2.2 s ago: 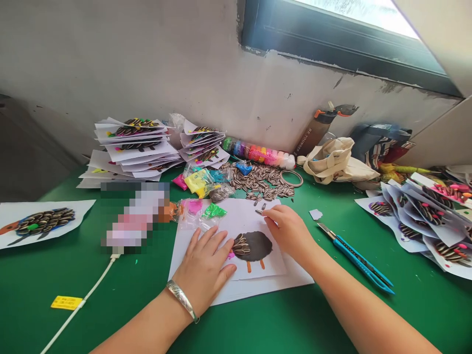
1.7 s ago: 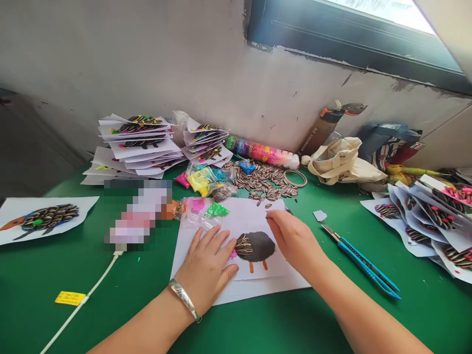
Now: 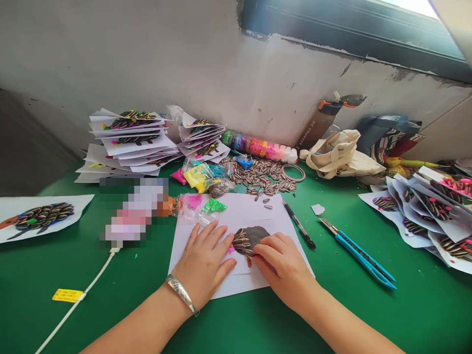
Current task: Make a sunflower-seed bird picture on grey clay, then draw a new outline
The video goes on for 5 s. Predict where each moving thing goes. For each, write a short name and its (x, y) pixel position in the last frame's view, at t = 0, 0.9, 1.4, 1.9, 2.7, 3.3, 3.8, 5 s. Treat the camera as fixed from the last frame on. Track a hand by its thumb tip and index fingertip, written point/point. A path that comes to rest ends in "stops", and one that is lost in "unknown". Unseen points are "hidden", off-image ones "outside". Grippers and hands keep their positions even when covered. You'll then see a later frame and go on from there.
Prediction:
left hand: (230, 256)/(234, 237) (230, 256)/(234, 236) (230, 256)/(234, 236) (236, 256)/(238, 241) (239, 264)/(245, 252) (237, 263)/(245, 248) (237, 263)/(244, 247) (218, 246)/(227, 238)
right hand: (260, 254)/(253, 258) (258, 251)/(253, 258) (259, 251)/(252, 257) (259, 250)/(251, 257) (258, 249)/(253, 259) (258, 248)/(251, 256) (260, 247)/(246, 243) (264, 182)/(257, 183)

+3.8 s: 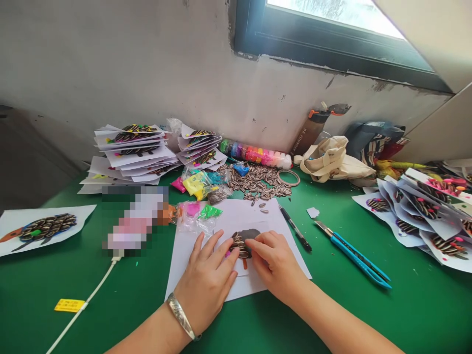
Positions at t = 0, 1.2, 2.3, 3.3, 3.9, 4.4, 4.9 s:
striped sunflower seed: hidden (255, 178) (243, 231) stops
striped sunflower seed: hidden hidden hidden hidden hidden (241, 192) (256, 215)
left hand: (235, 267)/(242, 252) (217, 251)/(225, 243) (229, 250)/(235, 238) (235, 250)/(236, 236) (234, 250)/(236, 234) (227, 246)/(231, 236) (227, 246)/(230, 238)
right hand: (257, 251)/(244, 248) (259, 188)/(253, 189) (250, 228)/(243, 231) (249, 230)/(241, 230) (256, 211)/(250, 216) (248, 197)/(246, 202) (259, 211)/(256, 214)

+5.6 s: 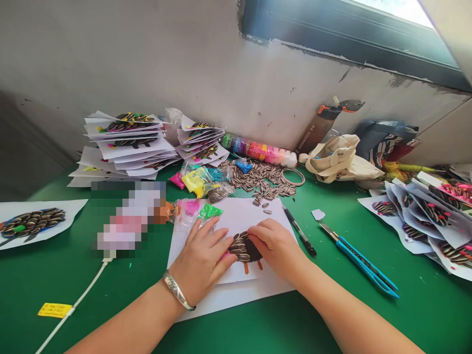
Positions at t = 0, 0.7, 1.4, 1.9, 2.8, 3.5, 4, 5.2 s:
striped sunflower seed: (256, 204) (256, 204) (256, 204) (253, 202) (248, 237) stops
left hand: (231, 253)/(234, 242) (232, 255)/(235, 242) (232, 255)/(235, 243) (232, 255)/(234, 240) (233, 255)/(236, 243) (221, 248)/(226, 237) (226, 260)/(230, 240) (225, 261)/(231, 240)
right hand: (254, 235)/(247, 237) (252, 235)/(248, 240) (256, 230)/(253, 237) (259, 202)/(254, 206) (258, 235)/(248, 238) (258, 240)/(249, 246) (258, 240)/(250, 243) (256, 242)/(256, 253)

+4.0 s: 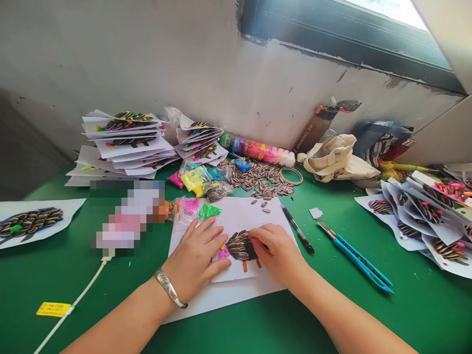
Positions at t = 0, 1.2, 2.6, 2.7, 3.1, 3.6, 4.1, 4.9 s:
striped sunflower seed: (264, 205) (264, 205) (260, 202) (259, 208) (254, 245) (248, 246) stops
right hand: (257, 238)/(249, 242) (255, 241)/(254, 251) (261, 205)/(255, 206) (264, 205)/(255, 204) (261, 245)/(254, 250) (256, 244)/(247, 247) (256, 244)/(253, 254) (256, 244)/(254, 253)

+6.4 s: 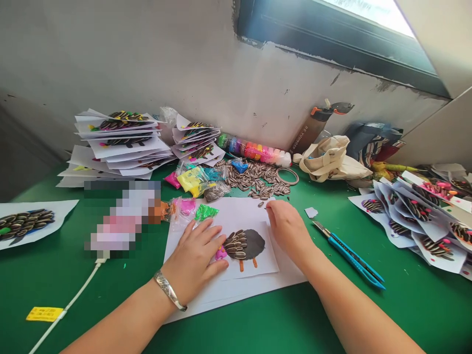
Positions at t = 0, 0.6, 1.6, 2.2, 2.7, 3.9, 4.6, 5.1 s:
striped sunflower seed: (266, 208) (247, 249) (246, 249) (248, 251) hidden hidden hidden hidden
striped sunflower seed: hidden hidden hidden hidden hidden (271, 222) (250, 257) (250, 254)
right hand: (270, 211)/(265, 213) (256, 250)/(247, 250) (254, 249)/(245, 253) (255, 248)/(252, 256) (267, 217)/(261, 221) (276, 221)/(268, 221) (260, 256)/(250, 257) (259, 256)/(251, 257)

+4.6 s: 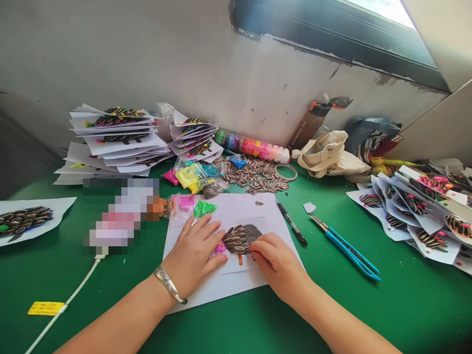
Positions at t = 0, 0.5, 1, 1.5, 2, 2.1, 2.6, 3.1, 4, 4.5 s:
striped sunflower seed: hidden hidden hidden hidden hidden hidden hidden (271, 187) (253, 221) (248, 226)
right hand: (258, 250)/(248, 252) (257, 250)/(249, 252) (257, 254)/(256, 263) (255, 264)/(248, 263) (246, 272)/(238, 259) (246, 273)/(238, 259) (249, 273)/(239, 260) (276, 186)/(272, 193) (261, 220)/(251, 222) (257, 225)/(248, 226)

